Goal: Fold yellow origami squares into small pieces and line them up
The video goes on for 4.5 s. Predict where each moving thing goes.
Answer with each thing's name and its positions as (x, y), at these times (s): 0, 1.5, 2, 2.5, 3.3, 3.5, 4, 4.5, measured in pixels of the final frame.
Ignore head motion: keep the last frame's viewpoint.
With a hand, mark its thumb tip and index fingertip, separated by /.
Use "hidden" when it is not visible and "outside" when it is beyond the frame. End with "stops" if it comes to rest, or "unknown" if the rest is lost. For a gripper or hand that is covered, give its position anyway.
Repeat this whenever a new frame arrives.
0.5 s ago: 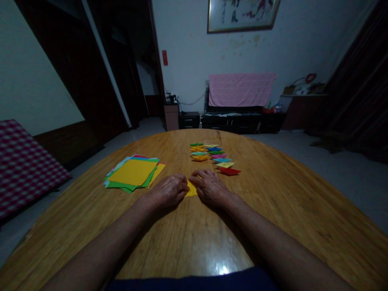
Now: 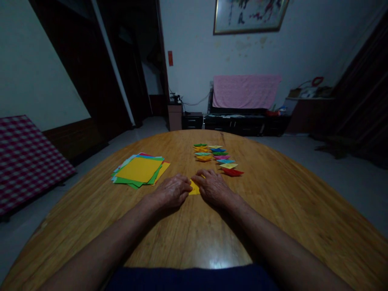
folded yellow origami paper: (194, 188) (189, 188) (191, 189) (189, 187) (199, 184) stops
right hand: (200, 185)/(192, 181) (199, 189)/(189, 184) (198, 189)/(188, 184) (199, 189)/(189, 183) (208, 181)/(208, 179) (207, 180)/(209, 179) (203, 178)/(207, 173) (203, 179)/(208, 168)

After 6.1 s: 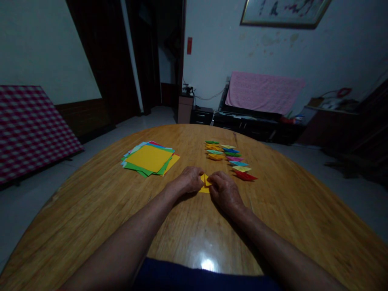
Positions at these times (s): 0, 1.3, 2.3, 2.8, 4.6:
right hand: (213, 185)/(207, 182) (211, 184)/(205, 185) (211, 186)/(203, 185) (211, 188)/(204, 188) (218, 191)/(212, 191)

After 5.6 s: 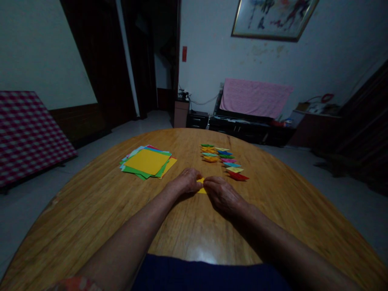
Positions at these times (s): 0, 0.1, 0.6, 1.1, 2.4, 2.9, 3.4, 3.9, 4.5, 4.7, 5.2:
left hand: (200, 184)/(201, 178) (200, 185)/(201, 178) (196, 186)/(199, 179) (195, 184)/(202, 179) (195, 190)/(199, 187) (199, 190)/(199, 192) (192, 190)/(196, 192) (194, 186)/(195, 189) (195, 188)/(194, 191) stops
right hand: (208, 188)/(202, 190) (208, 188)/(201, 188) (207, 186)/(202, 187) (210, 192)/(204, 194) (211, 189)/(205, 193) (211, 189)/(205, 190) (210, 188)/(206, 191) (210, 188)/(205, 191) (212, 189)/(206, 191) (216, 192)/(208, 193) (215, 188)/(210, 192)

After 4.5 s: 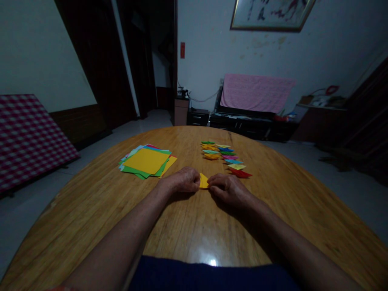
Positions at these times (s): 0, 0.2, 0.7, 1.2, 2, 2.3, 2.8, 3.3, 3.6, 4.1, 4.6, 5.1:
left hand: (195, 187)/(195, 190) (195, 187)/(196, 191) (197, 188)/(196, 190) (198, 191)/(196, 191) (201, 189)/(203, 186) (201, 187)/(203, 189) (201, 189)/(201, 191) (197, 187)/(200, 189) (197, 187)/(202, 189) (190, 185)/(194, 188) (188, 186)/(190, 187) (189, 185)/(191, 185)
right hand: (214, 187)/(208, 190) (218, 190)/(209, 191) (217, 187)/(211, 190) (216, 186)/(211, 190) (217, 187)/(212, 190) (217, 187)/(212, 189) (210, 185)/(208, 188) (209, 186)/(209, 192) (207, 184)/(204, 187) stops

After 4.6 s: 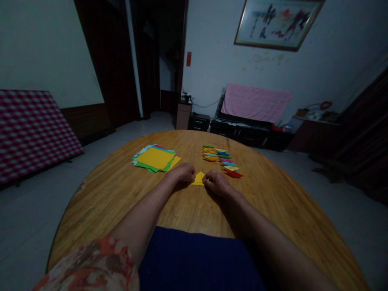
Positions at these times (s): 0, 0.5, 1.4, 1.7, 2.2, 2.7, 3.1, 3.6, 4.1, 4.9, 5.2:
folded yellow origami paper: (199, 179) (199, 179) (199, 178) (199, 178) (199, 179) (198, 178) (204, 179) (207, 181) (208, 182) (203, 179) (205, 180)
left hand: (191, 181)/(192, 182) (191, 179)/(192, 181) (194, 179)/(191, 181) (199, 180)/(192, 177) (194, 180)/(187, 177) (193, 173)/(193, 174) (199, 179)/(201, 181) (202, 180)/(203, 180) (202, 180)/(203, 180) (201, 180)/(203, 180) (198, 180)/(202, 179)
right hand: (205, 180)/(204, 183) (205, 179)/(204, 181) (204, 180)/(202, 182) (204, 180)/(203, 182) (204, 180)/(203, 182) (204, 180)/(203, 182) (210, 182)/(206, 181) (215, 180)/(214, 185) (217, 182)/(216, 184) (206, 181)/(206, 181) (210, 180)/(210, 182)

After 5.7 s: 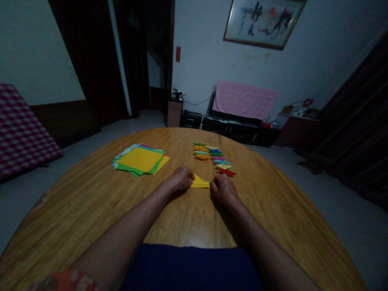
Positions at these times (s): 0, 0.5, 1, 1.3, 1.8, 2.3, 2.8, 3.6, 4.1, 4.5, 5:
folded yellow origami paper: (198, 182) (194, 181) (193, 181) (194, 176) (204, 169) (195, 178) stops
left hand: (189, 181)/(194, 180) (187, 176)/(190, 170) (186, 175)/(186, 178) (191, 173)/(189, 174) (198, 170)/(195, 173) (188, 167)/(189, 166) (187, 184)/(189, 182) (185, 180)/(183, 184) stops
right hand: (213, 182)/(213, 184) (205, 183)/(205, 184) (204, 184)/(205, 184) (206, 179)/(206, 178) (206, 170)/(203, 169) (199, 178)/(200, 180) (199, 182)/(199, 184) (200, 180)/(200, 184) (199, 179)/(199, 185) (201, 179)/(201, 185) (202, 178)/(204, 185)

